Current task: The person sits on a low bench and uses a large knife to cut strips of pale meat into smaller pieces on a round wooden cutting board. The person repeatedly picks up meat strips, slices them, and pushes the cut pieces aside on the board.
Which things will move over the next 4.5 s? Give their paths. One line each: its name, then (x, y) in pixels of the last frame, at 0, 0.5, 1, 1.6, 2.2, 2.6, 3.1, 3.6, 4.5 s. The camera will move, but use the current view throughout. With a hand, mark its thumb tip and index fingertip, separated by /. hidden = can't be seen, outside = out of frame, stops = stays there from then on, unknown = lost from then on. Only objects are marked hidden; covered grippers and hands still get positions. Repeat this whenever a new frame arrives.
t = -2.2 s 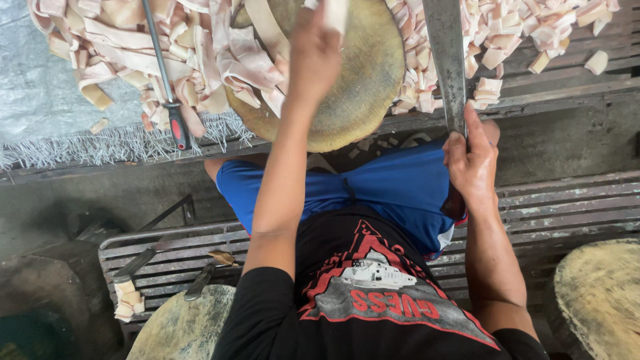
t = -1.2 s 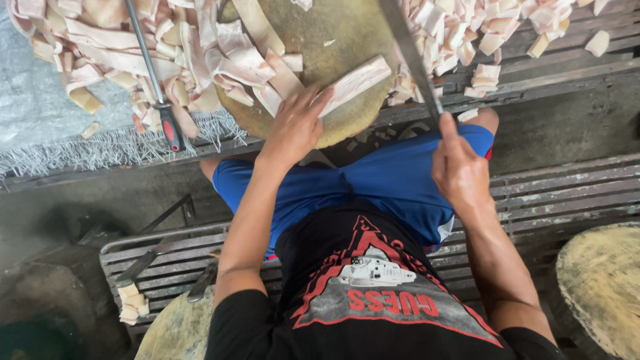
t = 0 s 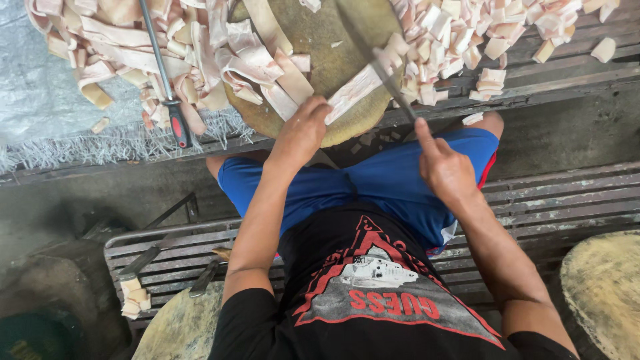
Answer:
large knife: (378, 68) (380, 68) (387, 62) (405, 70) (356, 117) (452, 27) (466, 51) (450, 61) (404, 63)
tan-skinned meat strip: (266, 25) (266, 25) (266, 25) (266, 25) (266, 25) (256, 7) (306, 34) (367, 81) (357, 96)
left hand: (323, 121)/(330, 108) (327, 118)/(335, 106) (333, 112)/(339, 100) (339, 108)/(342, 100) (266, 47)/(250, 30) (277, 34)/(259, 18) (298, 46)/(308, 22) (356, 95)/(361, 75) (335, 110)/(344, 99)
right hand: (430, 152)/(430, 120) (432, 153)/(431, 122) (430, 159)/(434, 126) (432, 161)/(444, 137) (425, 180)/(417, 150) (468, 94)/(475, 60) (468, 127)/(484, 91) (460, 146)/(475, 121) (441, 158)/(446, 129)

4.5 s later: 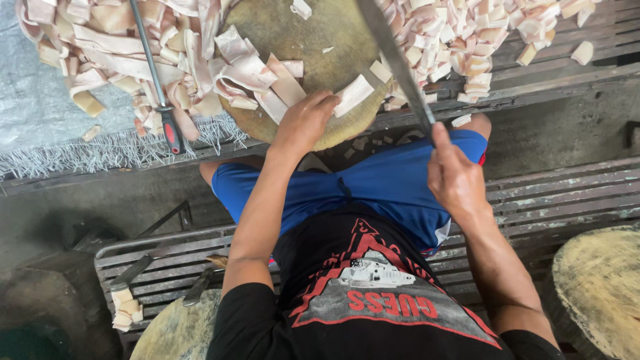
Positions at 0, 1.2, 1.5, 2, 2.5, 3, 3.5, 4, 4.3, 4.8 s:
large knife: (397, 62) (349, 88) (361, 94) (407, 36) (423, 44) (399, 59) (345, 75) (349, 78) (386, 67) (412, 52)
wide pink meat strip: (242, 64) (242, 64) (230, 46) (228, 48) (274, 22) (343, 51) (334, 51) (339, 49) (339, 49) (356, 68)
pink meat strip: hidden hidden hidden hidden hidden hidden (326, 87) (322, 94) (293, 79) (282, 75)
left hand: (330, 109)/(338, 98) (306, 100)/(303, 79) (242, 87)/(229, 49) (253, 64)/(224, 58) (283, 50)/(252, 9) (348, 61)/(321, 26) (321, 82)/(314, 74) (307, 84)/(308, 76) (286, 83)/(290, 57) (351, 88)/(341, 55)
right hand: (435, 155)/(439, 126) (409, 166)/(405, 135) (420, 171)/(416, 145) (442, 110)/(442, 80) (450, 119)/(456, 89) (432, 142)/(437, 113) (406, 152)/(399, 122) (418, 150)/(412, 121) (438, 157)/(435, 126) (437, 136)/(446, 104)

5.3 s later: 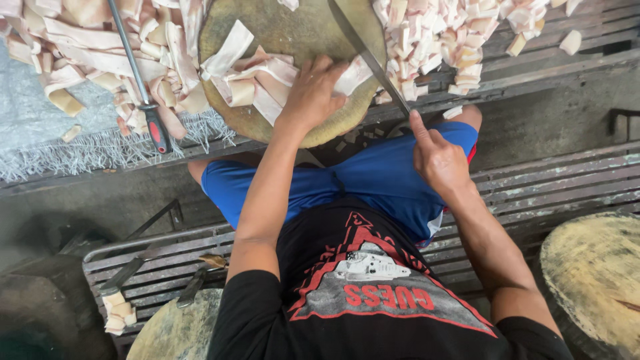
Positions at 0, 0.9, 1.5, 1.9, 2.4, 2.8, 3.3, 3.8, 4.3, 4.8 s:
large knife: (368, 58) (357, 67) (412, 58) (384, 66) (368, 62) (368, 61) (351, 72) (351, 79) (372, 71) (407, 42)
wide pink meat strip: (352, 76) (339, 93) (372, 77) (351, 85) (350, 82) (352, 80) (346, 80) (348, 79) hidden hidden
pink meat strip: (268, 70) (268, 70) (268, 70) (268, 70) (268, 70) (268, 70) (268, 70) (283, 75) (281, 70) (285, 61)
left hand: (345, 100)/(344, 63) (311, 118)/(318, 105) (353, 83)/(372, 55) (317, 116)/(325, 98) (320, 106)/(330, 92) (323, 103)/(333, 90) (322, 101)/(331, 90) (287, 85)/(276, 55) (264, 70)/(264, 60) (282, 50)/(289, 37)
right hand: (423, 142)/(419, 110) (415, 152)/(410, 121) (438, 143)/(444, 114) (423, 151)/(426, 122) (421, 149)/(419, 119) (420, 152)/(423, 121) (411, 157)/(405, 126) (410, 162)/(407, 132) (424, 144)/(422, 115) (436, 110)/(438, 79)

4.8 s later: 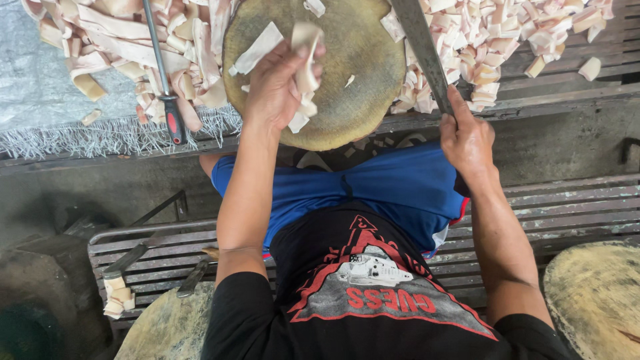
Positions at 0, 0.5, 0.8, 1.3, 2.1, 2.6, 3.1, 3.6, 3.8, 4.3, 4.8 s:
large knife: (424, 50) (452, 63) (377, 76) (389, 84) (437, 70) (458, 70) (450, 70) (420, 69) (394, 68) (404, 70) (405, 73)
pink meat strip: (306, 60) (389, 66) (374, 77) (374, 77) (368, 41) (384, 79) (368, 92) (365, 92) (362, 92) stops
curled tan meat strip: hidden (346, 35) (306, 78) (286, 75) (270, 79) stops
left hand: (303, 50)/(310, 37) (346, 56)/(348, 26) (324, 98)/(306, 76) (308, 89)/(267, 64) (362, 60)/(371, 19) (344, 102)/(369, 85) (344, 121)/(345, 96) (339, 117)/(340, 103) (341, 116)/(342, 102) (344, 112)/(345, 99) (347, 110)/(348, 99)
right hand: (449, 119)/(453, 88) (458, 137)/(471, 107) (422, 163)/(424, 134) (431, 168)/(434, 138) (449, 150)/(461, 119) (462, 151)/(478, 128) (457, 152)/(471, 129) (440, 161)/(447, 132) (435, 158)/(437, 128) (438, 161)/(442, 133) (434, 161)/(442, 138)

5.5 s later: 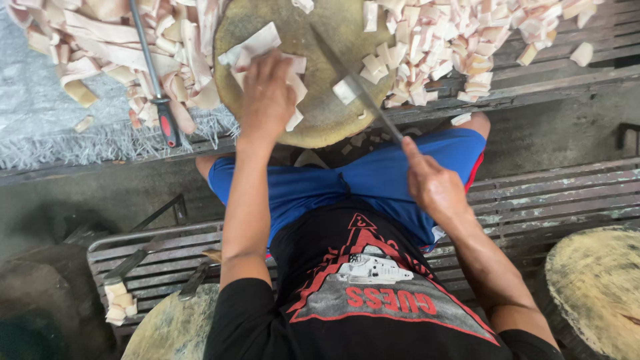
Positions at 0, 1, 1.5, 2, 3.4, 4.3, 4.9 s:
large knife: (356, 88) (417, 44) (468, 56) (424, 57) (373, 68) (360, 108) (447, 31)
curled tan meat strip: (262, 72) (343, 61) (376, 69) (353, 87) (347, 92) hidden hidden
short white meat strip: (251, 45) (251, 45) (251, 45) (251, 45) (251, 45) (264, 38) (308, 39)
left hand: (287, 88)/(287, 60) (359, 89)/(362, 68) (360, 95)/(363, 79) (332, 118)/(329, 88) (336, 96)/(334, 90) (250, 54)/(243, 21) (295, 55)/(297, 50)
right hand: (412, 167)/(409, 136) (441, 114)/(447, 83) (456, 135)/(475, 110) (436, 146)/(446, 119) (414, 164)/(415, 134) (424, 177)/(418, 148) (460, 89)/(468, 55)

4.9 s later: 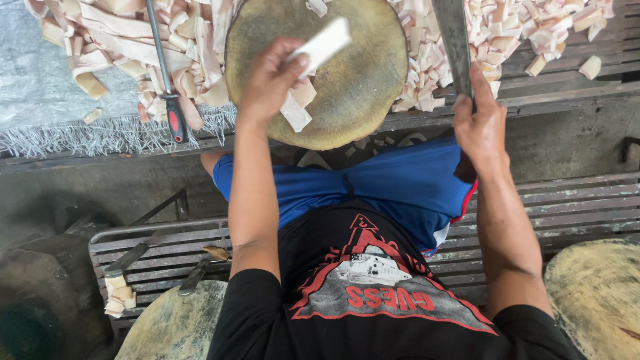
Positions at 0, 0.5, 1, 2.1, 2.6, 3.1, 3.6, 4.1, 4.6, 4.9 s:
large knife: (455, 42) (466, 66) (440, 70) (361, 112) (437, 45) (436, 63) (434, 66) (440, 67) (427, 69) (423, 67)
short white meat strip: (320, 46) (370, 86) (367, 88) hidden hidden hidden hidden hidden hidden hidden
narrow pink meat strip: (301, 61) (301, 61) (301, 61) (301, 61) (298, 61) (375, 80) (389, 80) (389, 79) (388, 77) (381, 83)
short tan meat strip: (302, 90) (302, 90) (302, 90) (302, 90) (302, 84) (341, 71) stops
left hand: (305, 61)/(308, 56) (346, 97)/(349, 87) (347, 95)/(349, 90) (270, 60)/(273, 26) (289, 56)/(290, 51) (356, 86)/(360, 76) (369, 89)/(368, 79) (369, 84)/(369, 83) (375, 79)/(374, 81) (363, 80)/(358, 65)
right hand: (466, 99)/(475, 66) (462, 144)/(482, 118) (447, 157)/(461, 130) (430, 177)/(424, 146) (458, 104)/(462, 72) (449, 137)/(460, 107) (444, 152)/(456, 124) (450, 149)/(462, 122) (441, 157)/(453, 130) (441, 157)/(451, 128)

